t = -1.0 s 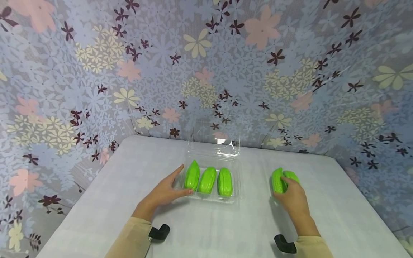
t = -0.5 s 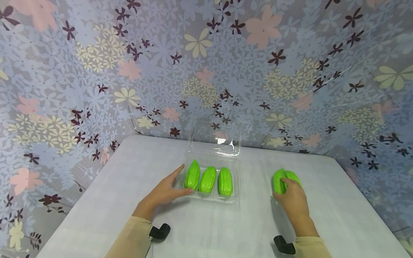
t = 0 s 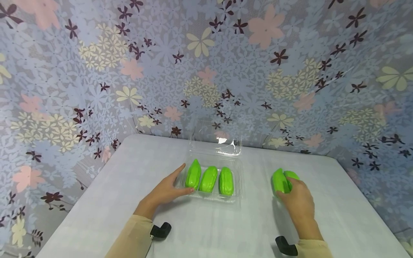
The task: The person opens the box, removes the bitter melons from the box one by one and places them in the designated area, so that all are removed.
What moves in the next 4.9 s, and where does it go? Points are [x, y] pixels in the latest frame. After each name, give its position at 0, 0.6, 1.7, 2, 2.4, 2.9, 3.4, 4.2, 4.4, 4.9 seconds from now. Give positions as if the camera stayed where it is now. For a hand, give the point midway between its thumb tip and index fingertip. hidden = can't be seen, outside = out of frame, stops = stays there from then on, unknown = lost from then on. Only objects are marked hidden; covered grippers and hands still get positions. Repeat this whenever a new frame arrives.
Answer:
right hand: [287, 184] [283, 178] [264, 169] [258, 169] [252, 168] [246, 169] [241, 169] [235, 173] [233, 173] [229, 174]

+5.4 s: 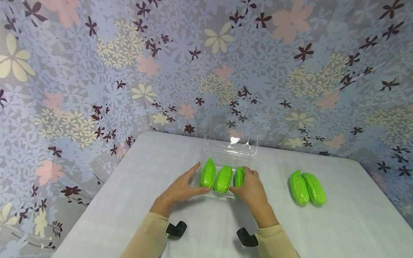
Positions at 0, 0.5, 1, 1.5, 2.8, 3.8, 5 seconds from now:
green bitter melon: [239, 181] [238, 181] [238, 179] [239, 177] [242, 172] [262, 168] [281, 180]
right hand: [242, 177] [242, 179] [242, 179] [242, 177] [247, 171] [267, 167] [287, 177]

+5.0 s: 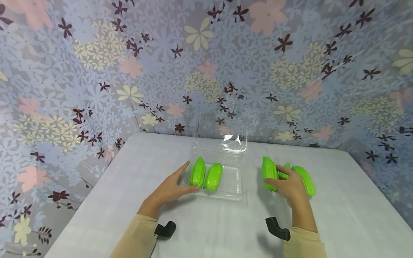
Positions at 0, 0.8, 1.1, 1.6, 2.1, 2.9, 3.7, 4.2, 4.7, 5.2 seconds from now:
right hand: [275, 171] [281, 175] [281, 175] [281, 175] [279, 176] [283, 167] [272, 155] [259, 156] [248, 158] [235, 163]

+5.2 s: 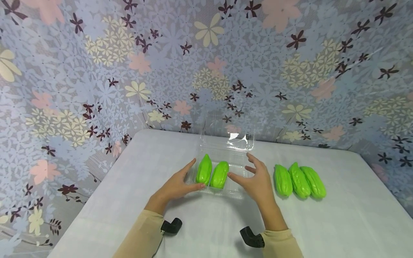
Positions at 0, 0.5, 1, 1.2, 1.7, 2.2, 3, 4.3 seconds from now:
right hand: [242, 162] [236, 165] [232, 167] [230, 167] [225, 170] stops

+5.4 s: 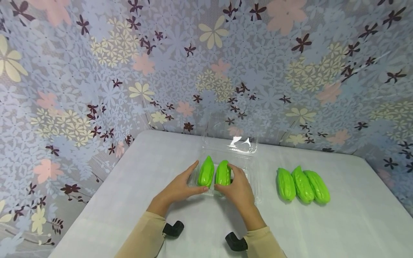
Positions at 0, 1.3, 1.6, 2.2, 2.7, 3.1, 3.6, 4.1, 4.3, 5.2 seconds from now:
green bitter melon: [223, 176] [226, 171] [230, 169] [239, 166] [250, 165] [258, 165] [262, 168] [273, 178] [279, 182] [309, 210]
right hand: [227, 174] [231, 170] [234, 168] [244, 165] [255, 163] [263, 164] [267, 166] [277, 174] [283, 179] [311, 205]

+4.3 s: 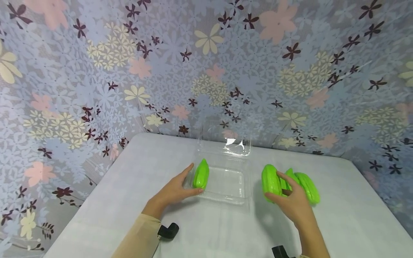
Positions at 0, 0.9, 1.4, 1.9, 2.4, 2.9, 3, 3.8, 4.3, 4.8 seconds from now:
green bitter melon: [272, 183] [300, 210] [317, 225] [322, 229] [323, 229] [321, 229] stops
right hand: [276, 180] [302, 205] [316, 226] [322, 231] [324, 232] [324, 230] [323, 228] [326, 207] [318, 196] [306, 186]

